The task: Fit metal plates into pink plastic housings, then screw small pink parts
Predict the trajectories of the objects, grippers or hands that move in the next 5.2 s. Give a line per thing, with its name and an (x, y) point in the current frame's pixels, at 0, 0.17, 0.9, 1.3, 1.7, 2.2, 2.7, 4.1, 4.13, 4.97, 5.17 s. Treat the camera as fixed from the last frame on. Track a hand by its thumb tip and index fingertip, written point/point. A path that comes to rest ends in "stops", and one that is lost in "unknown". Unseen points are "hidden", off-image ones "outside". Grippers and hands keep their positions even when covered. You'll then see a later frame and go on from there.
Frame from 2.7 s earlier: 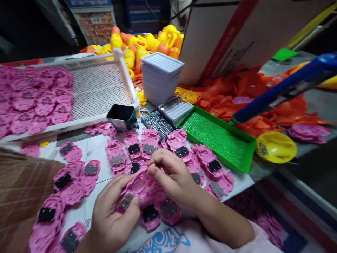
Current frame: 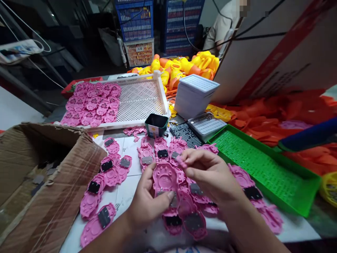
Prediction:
pink housing with light gray plate: (165, 185) (166, 186) (175, 183) (176, 183) (179, 194) (171, 187) (165, 190) (136, 208) stops
pink housing with dark plate: (98, 225) (98, 225) (98, 225) (98, 225) (98, 225) (98, 225) (98, 225) (102, 221) (104, 221) (105, 222) (103, 221)
small pink plastic part: (180, 162) (177, 167) (177, 170) (177, 172) (177, 173) (167, 171) (156, 172) hidden hidden hidden hidden
left hand: (172, 189)/(158, 162) (173, 190)/(160, 163) (181, 199)/(171, 168) (182, 203)/(176, 173) (164, 180)/(172, 186) (161, 175)/(167, 182) (157, 174)/(163, 180) (110, 230)/(108, 208) (109, 229)/(108, 208) (112, 218)/(110, 205) (110, 217)/(107, 203)
right hand: (185, 175)/(191, 166) (176, 177)/(174, 168) (179, 180)/(184, 175) (177, 180)/(182, 181) (173, 183)/(179, 183) (177, 180)/(173, 174) (184, 192)/(176, 178) (194, 195)/(188, 198) (199, 194)/(193, 196) (171, 117)/(170, 112) (170, 113)/(170, 111)

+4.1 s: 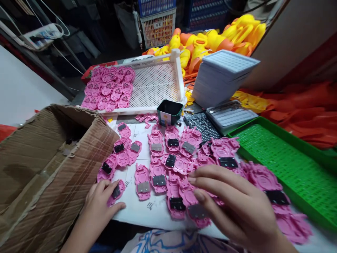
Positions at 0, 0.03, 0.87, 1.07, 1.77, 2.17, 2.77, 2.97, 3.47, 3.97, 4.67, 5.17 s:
pink housing with dark plate: (114, 192) (115, 192) (115, 193) (113, 191) (112, 194) (127, 175) (153, 154) (156, 151) (156, 152) (155, 154) (169, 158) (199, 151)
left hand: (120, 199)/(119, 183) (120, 199)/(119, 183) (122, 191)/(120, 181) (120, 190)/(117, 179) (125, 190)/(115, 174) (144, 178)/(135, 163) (151, 144)/(150, 138) (149, 142)/(146, 137) (152, 150)/(148, 144) (149, 151)/(144, 144) (153, 153)/(147, 145) (151, 116)/(149, 122)
right hand: (201, 186)/(193, 187) (206, 185)/(199, 186) (185, 104)/(185, 99) (185, 99)/(186, 98) (185, 104)/(189, 108) (189, 117)/(191, 119) (186, 163)/(184, 160) (177, 166)/(179, 163) (175, 161)/(173, 159) (177, 162)/(173, 160) (185, 162)/(184, 170) (207, 154)/(208, 153)

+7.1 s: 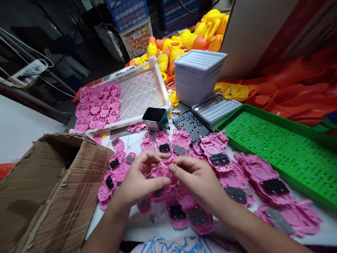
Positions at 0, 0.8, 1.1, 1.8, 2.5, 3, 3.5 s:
pink housing with dark plate: (162, 176) (157, 177) (160, 174) (163, 176) (158, 182) (150, 190) (128, 177)
small pink plastic part: (166, 163) (164, 162) (164, 162) (163, 166) (156, 168) (145, 168) (119, 161)
left hand: (171, 182)/(161, 166) (165, 177)/(161, 167) (168, 169)/(160, 160) (170, 179)/(166, 168) (155, 170)/(156, 169) (149, 173)/(152, 170) (127, 168)/(126, 157)
right hand: (166, 166)/(167, 171) (166, 172)/(162, 168) (171, 166)/(166, 162) (168, 167)/(165, 166) (166, 174)/(160, 168) (166, 189)/(158, 174) (173, 190)/(166, 174)

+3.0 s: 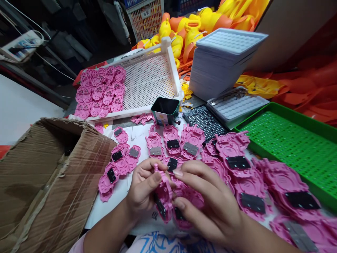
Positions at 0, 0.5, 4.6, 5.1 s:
pink housing with dark plate: (163, 195) (133, 174) (146, 200) (146, 200)
small pink plastic part: (156, 167) (125, 155) hidden hidden
left hand: (161, 175)/(164, 170) (134, 165)/(131, 152) outside unknown
right hand: (182, 195)/(176, 179) (192, 198)/(188, 181) unknown

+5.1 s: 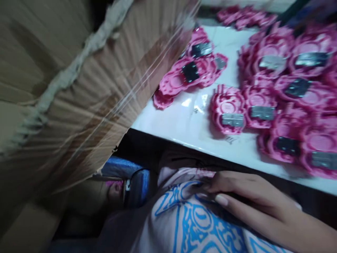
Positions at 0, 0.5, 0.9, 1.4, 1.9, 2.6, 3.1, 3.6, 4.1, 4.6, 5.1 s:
pink housing with black plate: (185, 74) (185, 74) (185, 74) (185, 74) (219, 61) hidden outside outside outside outside outside
small pink plastic part: hidden (112, 183) (186, 144) hidden hidden hidden outside outside outside hidden hidden
right hand: (211, 203)/(200, 199) (250, 203)/(235, 210) (331, 202)/(292, 208) unknown

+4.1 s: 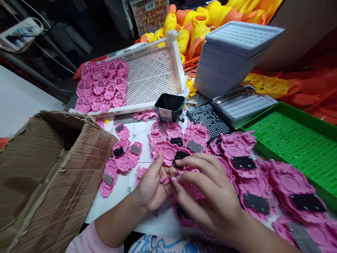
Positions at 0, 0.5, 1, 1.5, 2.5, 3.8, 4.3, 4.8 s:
pink housing with black plate: (173, 155) (177, 203) (178, 210) (180, 221) (146, 201) (174, 202) (170, 200) (169, 194)
small pink plastic part: (165, 181) (182, 173) hidden hidden hidden hidden hidden hidden
small pink plastic part: hidden hidden hidden hidden hidden (173, 176) (171, 177) (167, 185)
left hand: (163, 151)/(170, 178) (183, 184)/(166, 198) (181, 196)/(166, 204) (184, 209)/(166, 215) (151, 192)/(162, 193) (177, 190)/(173, 196) (170, 181)/(181, 193) (169, 191)/(175, 199)
right hand: (181, 182)/(179, 183) (188, 172)/(184, 176) (185, 179)/(189, 188) (184, 191)/(191, 204) (133, 128)/(134, 122) (185, 183)/(177, 181) (184, 192)/(172, 187) (181, 193)/(174, 185)

